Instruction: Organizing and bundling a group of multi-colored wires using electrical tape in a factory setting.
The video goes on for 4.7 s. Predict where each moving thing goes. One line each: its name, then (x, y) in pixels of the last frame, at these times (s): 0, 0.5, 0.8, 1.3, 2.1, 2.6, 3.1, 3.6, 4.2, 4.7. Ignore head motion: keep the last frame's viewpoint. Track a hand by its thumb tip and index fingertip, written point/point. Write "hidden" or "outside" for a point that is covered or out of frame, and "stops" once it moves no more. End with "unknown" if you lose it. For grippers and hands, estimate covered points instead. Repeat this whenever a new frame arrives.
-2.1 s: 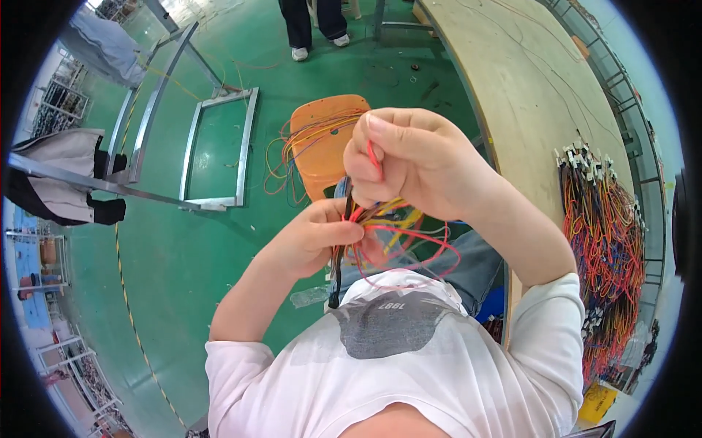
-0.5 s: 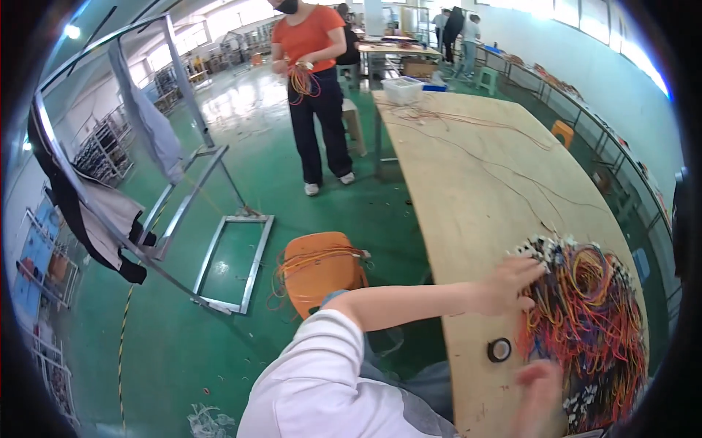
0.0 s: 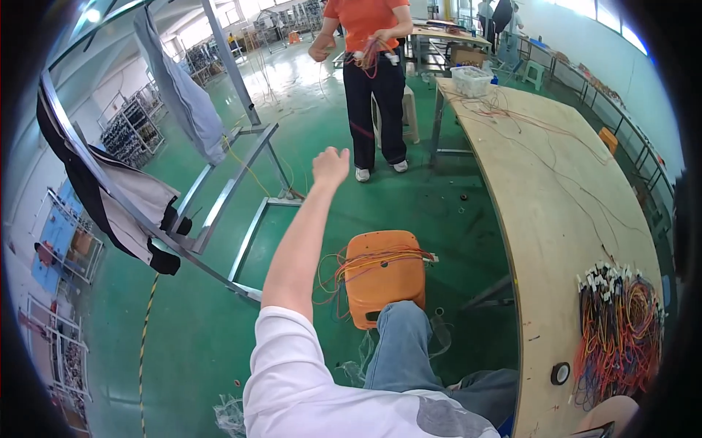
multi-colored wire harness with white connectors: (375, 261) (375, 261) (375, 261) (375, 261) (375, 261) (375, 261) (380, 262) (381, 272) (457, 380) (480, 395)
left hand: (348, 152)/(337, 154) (349, 160)/(341, 168) (355, 153)/(347, 162) (374, 147)/(365, 153) (369, 157)/(361, 165) (352, 202)/(338, 200) (401, 264)/(398, 255) (402, 274)/(398, 270) (452, 399)/(459, 398) (479, 406)/(480, 406)

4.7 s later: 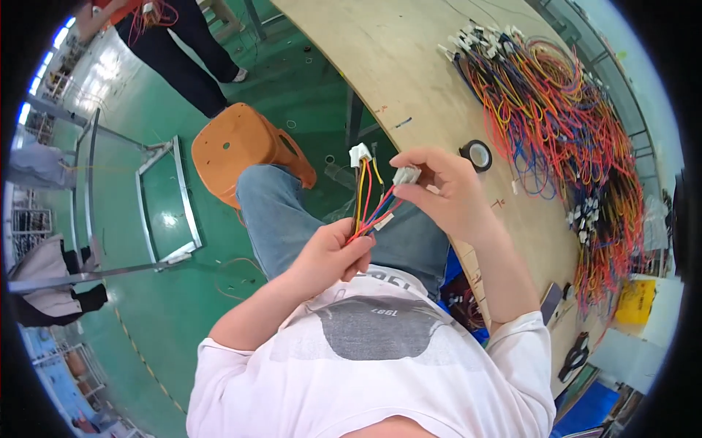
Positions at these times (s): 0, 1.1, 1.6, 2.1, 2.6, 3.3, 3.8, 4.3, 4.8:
multi-colored wire harness with white connectors: (362, 224) (438, 200) (444, 201) (438, 210) (443, 210) (445, 208) (448, 209) (439, 223) (433, 188)
black electrical tape roll: (475, 157) (475, 157) (474, 211) (479, 218) (477, 219) (481, 224) (480, 226) (481, 211) (465, 177)
left hand: (372, 240)/(376, 239) (444, 197)/(447, 196) (447, 198)/(451, 196) (444, 199)/(439, 201) (446, 200)/(440, 199) (447, 196)/(442, 194) (452, 191)/(448, 187) (454, 191)/(449, 199) (434, 171)/(438, 168)
right hand: (402, 195)/(398, 168) (471, 181)/(480, 166) (471, 235)/(476, 226) (469, 227)/(481, 225) (468, 214)/(466, 223) (470, 209)/(466, 221) (467, 206)/(463, 218) (475, 202)/(468, 200) (443, 165)/(438, 170)

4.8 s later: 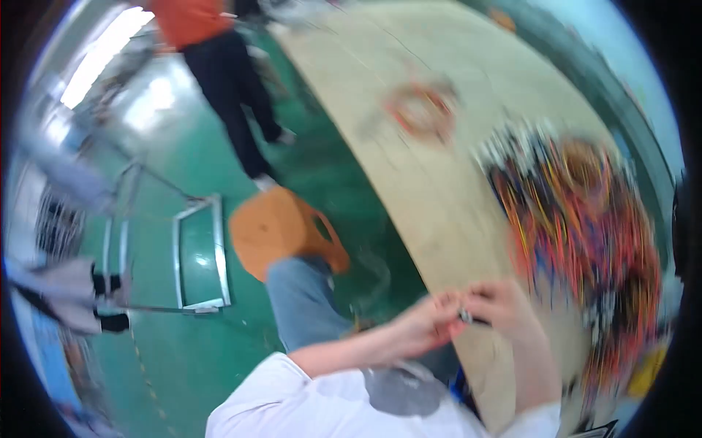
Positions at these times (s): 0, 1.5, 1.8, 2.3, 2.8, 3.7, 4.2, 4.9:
multi-colored wire harness with white connectors: (452, 320) (415, 366) (325, 368) (438, 348) (428, 357) (411, 342) (413, 352) (417, 343)
black electrical tape roll: (479, 319) (413, 312) (431, 323) (418, 389) (403, 398) (404, 391) (384, 344) (408, 391)
left hand: (456, 303)/(461, 296) (422, 317)/(432, 297) (454, 355)/(449, 300) (420, 408)/(431, 377) (406, 402)/(410, 394) (411, 418)/(415, 364) (393, 380)/(397, 312) (415, 407)/(427, 370)
right hand: (463, 302)/(460, 303) (442, 377)/(451, 362) (443, 378)/(455, 353) (450, 348)/(449, 339) (443, 354)/(442, 343) (434, 340)/(437, 332) (429, 352)/(430, 344) (437, 330)/(435, 327)

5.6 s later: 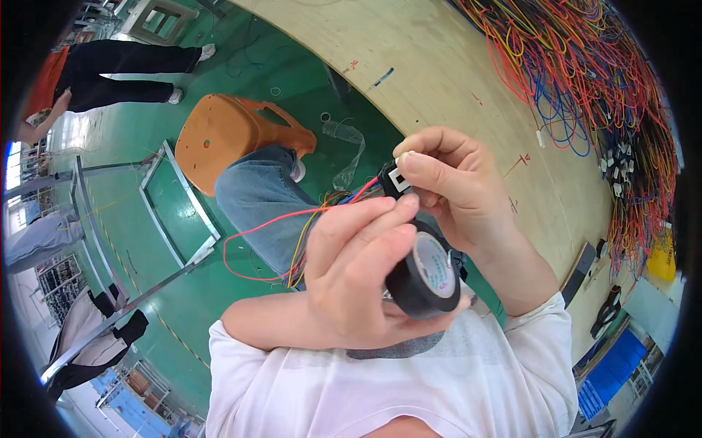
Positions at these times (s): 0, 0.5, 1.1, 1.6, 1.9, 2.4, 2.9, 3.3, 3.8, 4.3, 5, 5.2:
multi-colored wire harness with white connectors: (369, 188) (385, 194) (382, 219) (409, 219) (390, 208) (417, 216) (396, 224) (386, 231) (418, 224) (367, 218) (365, 188) (345, 164)
black electrical tape roll: (422, 274) (387, 223) (347, 139) (428, 279) (401, 171) (337, 180) (399, 202) (364, 171) (389, 181) (400, 185) (376, 216) (364, 193)
left hand: (445, 286)/(406, 221) (419, 215)/(391, 167) (378, 167)/(401, 139) (422, 231)/(407, 226) (416, 221)/(377, 187) (342, 220)/(386, 166) (409, 239)/(390, 205) (365, 183)/(388, 177) (403, 225)/(394, 160) (422, 225)/(389, 149) (380, 209)/(372, 197) (344, 178)/(338, 177)
right hand: (409, 158)/(405, 152) (427, 172)/(421, 162) (438, 202)/(433, 179) (435, 215)/(430, 189) (434, 195)/(434, 174) (447, 200)/(441, 183) (416, 215)/(416, 199) (422, 218)/(428, 207) (427, 212)/(431, 202) (421, 191)/(428, 189) (506, 184)/(447, 86) unknown

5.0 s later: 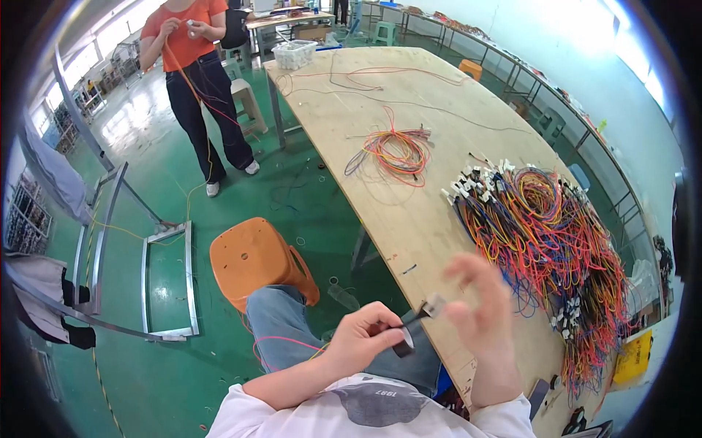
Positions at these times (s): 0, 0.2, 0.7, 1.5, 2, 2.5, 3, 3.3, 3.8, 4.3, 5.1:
multi-colored wire harness with white connectors: (399, 324) (391, 309) (402, 318) (391, 327) (395, 336) (396, 323) (401, 324) (397, 327) (392, 313) (417, 323) (393, 314)
black electrical tape roll: (401, 341) (397, 327) (402, 336) (410, 305) (391, 361) (361, 298) (379, 303) (388, 350) (362, 290) (408, 326) (394, 333)
left hand: (405, 336)/(401, 330) (389, 317)/(386, 316) (409, 333)/(398, 306) (417, 335)/(399, 296) (381, 364)/(397, 311) (377, 319)/(383, 295) (387, 318)/(398, 296) (379, 350)/(390, 319) (362, 305)/(382, 295) (409, 339)/(412, 312) (394, 328)/(388, 305)
right hand: (473, 306)/(459, 279) (622, 357)/(538, 387) (400, 318)/(402, 312) (423, 315)/(427, 312) (437, 317)/(444, 315) (452, 309)/(447, 317) (440, 308)/(440, 312) (447, 303)/(446, 307) (458, 295)/(453, 303) (454, 305)/(449, 311) (399, 309)/(395, 306)

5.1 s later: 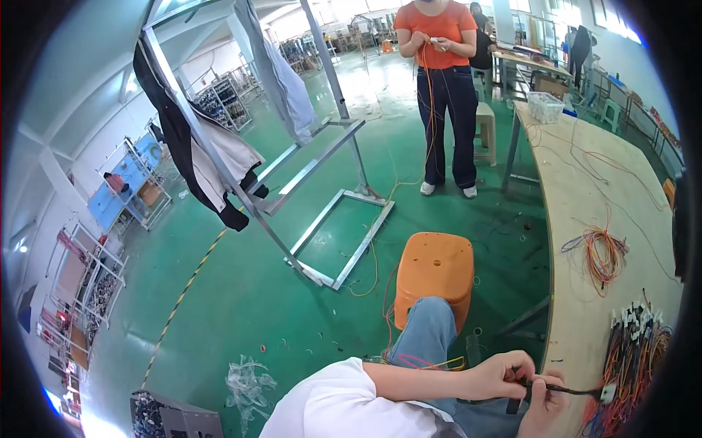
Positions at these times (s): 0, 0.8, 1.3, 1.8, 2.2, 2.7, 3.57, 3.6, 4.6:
multi-colored wire harness with white connectors: (529, 383) (522, 391) (513, 391) (523, 388) (529, 395) (523, 392) (449, 321) (441, 317) (460, 343)
black electrical tape roll: (516, 399) (527, 371) (529, 389) (495, 401) (518, 376) (506, 408) (555, 421) (562, 418) (571, 397)
left hand: (520, 395)/(531, 374) (525, 398)/(541, 357) (516, 412)/(534, 369) (490, 406)/(522, 375) (512, 399)/(524, 374) (504, 401)/(509, 394) (451, 308)/(456, 317) (452, 309)/(455, 317) (457, 360)/(460, 345)
right hand: (537, 381)/(535, 378) (552, 391)/(545, 397) (558, 391)/(550, 400) (564, 384)/(554, 390) (555, 388)/(547, 393) (565, 380)/(556, 383) (551, 418)/(549, 422) (558, 415)/(558, 417) (462, 347)/(454, 346)

